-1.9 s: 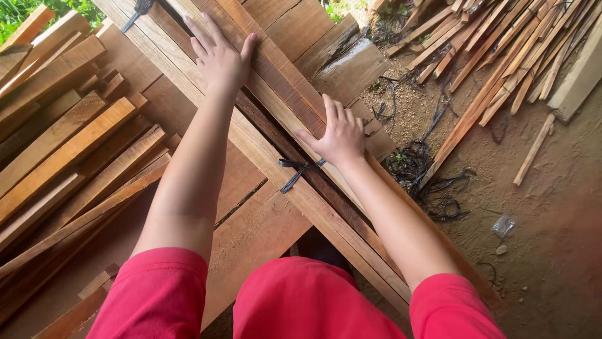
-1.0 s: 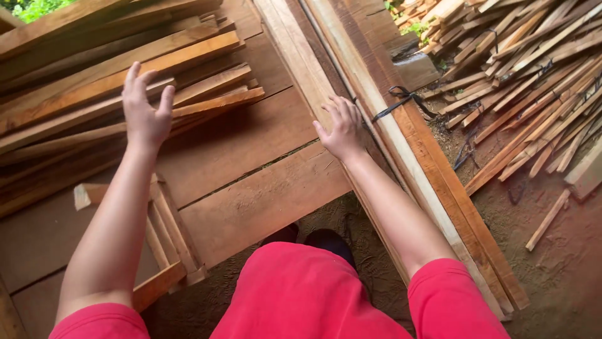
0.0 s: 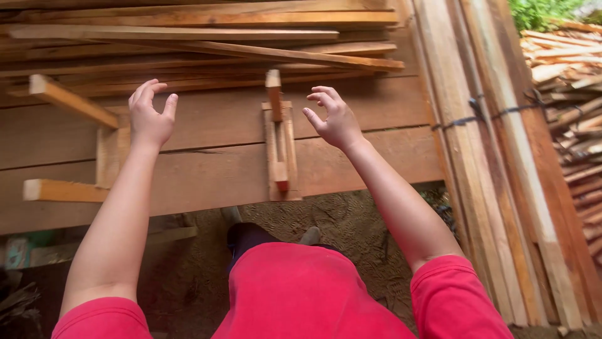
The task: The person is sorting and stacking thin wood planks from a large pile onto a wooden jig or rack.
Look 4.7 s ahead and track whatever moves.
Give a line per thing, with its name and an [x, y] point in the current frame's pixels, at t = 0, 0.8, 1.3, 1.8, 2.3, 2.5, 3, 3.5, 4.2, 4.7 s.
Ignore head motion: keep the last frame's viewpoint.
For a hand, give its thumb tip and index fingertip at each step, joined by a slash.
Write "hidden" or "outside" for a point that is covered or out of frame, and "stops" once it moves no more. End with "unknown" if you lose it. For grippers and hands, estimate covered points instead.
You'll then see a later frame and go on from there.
orange plank with a dark knot: [202, 19] [202, 19] [202, 19] [202, 19] [202, 19] [202, 19] [202, 19] [202, 19] [208, 35] [210, 36]
short pale tapered plank: [174, 33] [174, 33] [174, 33] [174, 33] [174, 33] [174, 31] [174, 36] [179, 36] [191, 54] [203, 61]
slim brown wood strip: [259, 53] [259, 53] [259, 53] [259, 53] [259, 53] [278, 47] [298, 47] [296, 63] stops
left hand: [176, 98]/[166, 88] [78, 77]/[79, 84] [62, 81]/[69, 88] [83, 81]/[79, 84] [158, 44]/[151, 24] [163, 43]/[154, 24] [155, 50]/[153, 28] [162, 48]/[157, 33] [165, 46]/[156, 30] [153, 48]/[150, 34]
right hand: [307, 111]/[309, 100] [260, 81]/[269, 85] [261, 90]/[267, 95] [238, 79]/[256, 81] [240, 53]/[254, 38] [248, 61]/[255, 45] [248, 58]/[247, 40] [229, 48]/[240, 21] [230, 41]/[239, 26] [227, 34]/[231, 17]

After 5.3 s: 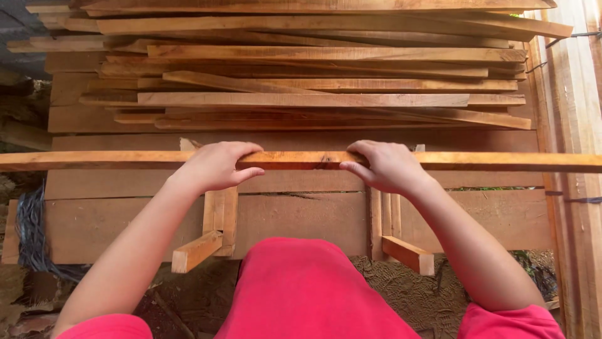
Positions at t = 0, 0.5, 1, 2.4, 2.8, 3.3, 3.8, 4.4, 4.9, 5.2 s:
orange plank with a dark knot: [309, 160] [299, 179] [294, 190] [291, 235] [293, 237] [291, 237] [293, 241] [288, 243] [294, 261] [294, 261]
short pale tapered plank: [303, 99] [303, 99] [303, 99] [303, 99] [303, 99] [303, 99] [303, 99] [303, 99] [303, 99] [299, 128]
left hand: [258, 175]/[257, 154] [260, 191]/[260, 178] [273, 201]/[266, 185] [270, 245]/[266, 232] [270, 246]/[265, 234] [270, 249]/[265, 239] [274, 246]/[271, 239] [272, 240]/[267, 242] [282, 196]/[276, 187] [283, 146]/[269, 111]
right hand: [347, 166]/[351, 153] [325, 192]/[327, 175] [325, 203]/[327, 187] [323, 245]/[327, 232] [322, 247]/[326, 233] [325, 249]/[331, 238] [323, 251]/[324, 236] [317, 252]/[322, 239] [311, 183]/[326, 163] [307, 141]/[323, 111]

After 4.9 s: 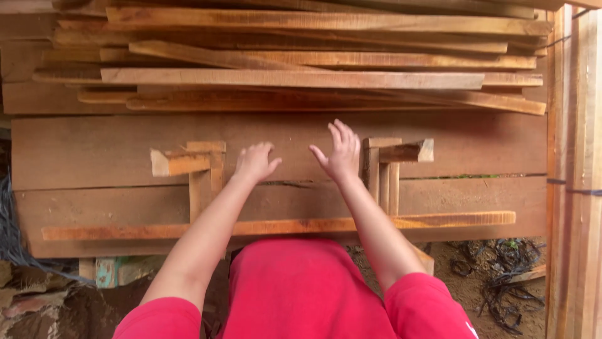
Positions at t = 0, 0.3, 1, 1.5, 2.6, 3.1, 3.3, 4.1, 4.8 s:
light tan plank with an angled end: hidden hidden hidden hidden hidden hidden hidden [278, 6] [282, 34]
short pale tapered plank: [293, 78] [298, 66] hidden hidden hidden hidden hidden hidden hidden
wide brown plank with pointed ends: hidden outside outside outside outside outside [313, 14] hidden hidden
left hand: [278, 160]/[272, 151] [279, 104]/[262, 61] [272, 84]/[259, 76] [272, 120]/[263, 98] outside outside outside [272, 28]/[248, 28] [264, 54]/[243, 47]
right hand: [311, 147]/[328, 125] [307, 98]/[327, 61] [317, 91]/[329, 74] [313, 115]/[325, 91] outside outside outside [320, 74]/[337, 41] [323, 81]/[334, 37]

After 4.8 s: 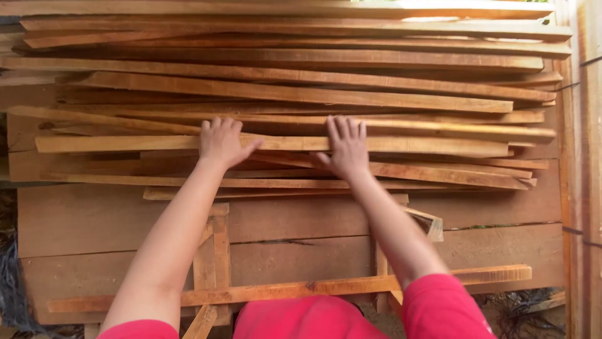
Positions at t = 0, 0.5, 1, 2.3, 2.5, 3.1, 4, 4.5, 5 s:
reddish-orange thin plank: hidden hidden hidden hidden hidden outside outside [270, 6] [306, 70]
light tan plank with an angled end: [275, 143] [281, 158] [280, 164] [280, 179] stops
long pale cream plank: [273, 8] [273, 8] [273, 8] [273, 8] [273, 8] [290, 10] [295, 88] [272, 129] [272, 129]
long narrow tan plank: hidden hidden hidden hidden hidden [300, 28] [325, 116] stops
left hand: [258, 139]/[238, 127] [252, 169]/[246, 140] [239, 165]/[241, 149] [253, 86]/[236, 86] [250, 29]/[232, 3] [245, 34]/outside [254, 64]/[230, 64] [247, 18]/[234, 3] [254, 78]/[249, 66]
right hand: [319, 157]/[329, 118] [314, 182]/[321, 145] [323, 180]/[320, 152] [337, 99]/[357, 92] [346, 30]/[366, 13] [335, 28]/outside [345, 98]/[361, 76] [343, 47]/[354, 39] [350, 69]/[363, 60]

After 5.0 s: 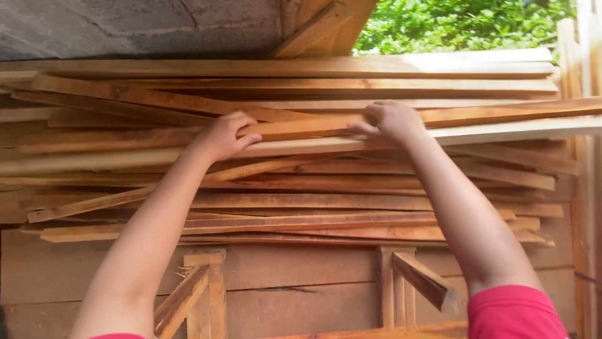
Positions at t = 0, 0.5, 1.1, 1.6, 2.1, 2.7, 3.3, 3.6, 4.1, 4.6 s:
reddish-orange thin plank: [310, 127] [310, 170] [312, 215] outside [304, 280] [297, 272] [296, 287] [297, 306] [297, 316] [298, 312]
left hand: [259, 137]/[255, 125] [258, 179]/[254, 166] [249, 229]/[246, 213] outside [247, 303]/[242, 290] [254, 288]/[253, 281] [266, 304]/[257, 296] [267, 327]/[258, 318] outside/[259, 329] [265, 338]/[262, 328]
right hand: [354, 127]/[366, 117] [346, 187]/[367, 173] [346, 241]/[365, 223] outside [343, 307]/[348, 290] [339, 297]/[338, 283] [327, 311]/[336, 300] [327, 329]/[336, 319] outside/[340, 330] outside/[337, 328]

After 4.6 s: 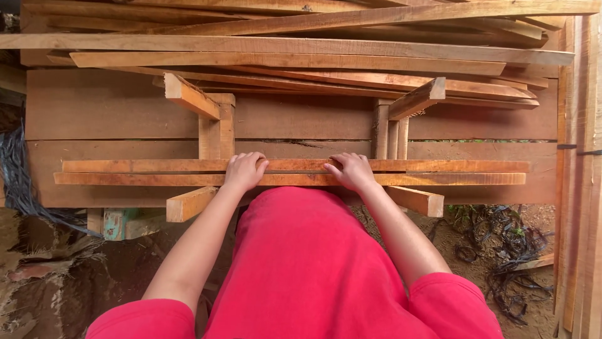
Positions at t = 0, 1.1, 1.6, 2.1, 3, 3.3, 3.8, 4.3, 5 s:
reddish-orange thin plank: [296, 165] [297, 187] stops
light tan plank with an angled end: [288, 61] [288, 61] [288, 61] [288, 61] [288, 72] [279, 67] [278, 128] [286, 140] [299, 144]
long pale cream plank: [277, 45] [277, 45] [292, 52] [299, 18] stops
left hand: [266, 164]/[263, 160] [279, 142]/[276, 143] [279, 81]/[269, 59] [274, 25]/[274, 13] [268, 88]/[266, 72] [268, 83]/[266, 62] [265, 135]/[262, 123] [269, 151]/[267, 135] [286, 152]/[278, 143]
right hand: [328, 166]/[332, 159] [332, 136]/[335, 129] [339, 78]/[351, 54] [352, 22]/[359, 11] [341, 86]/[345, 68] [345, 88]/[351, 68] [354, 139]/[361, 126] [347, 152]/[346, 133] [320, 142]/[328, 140]

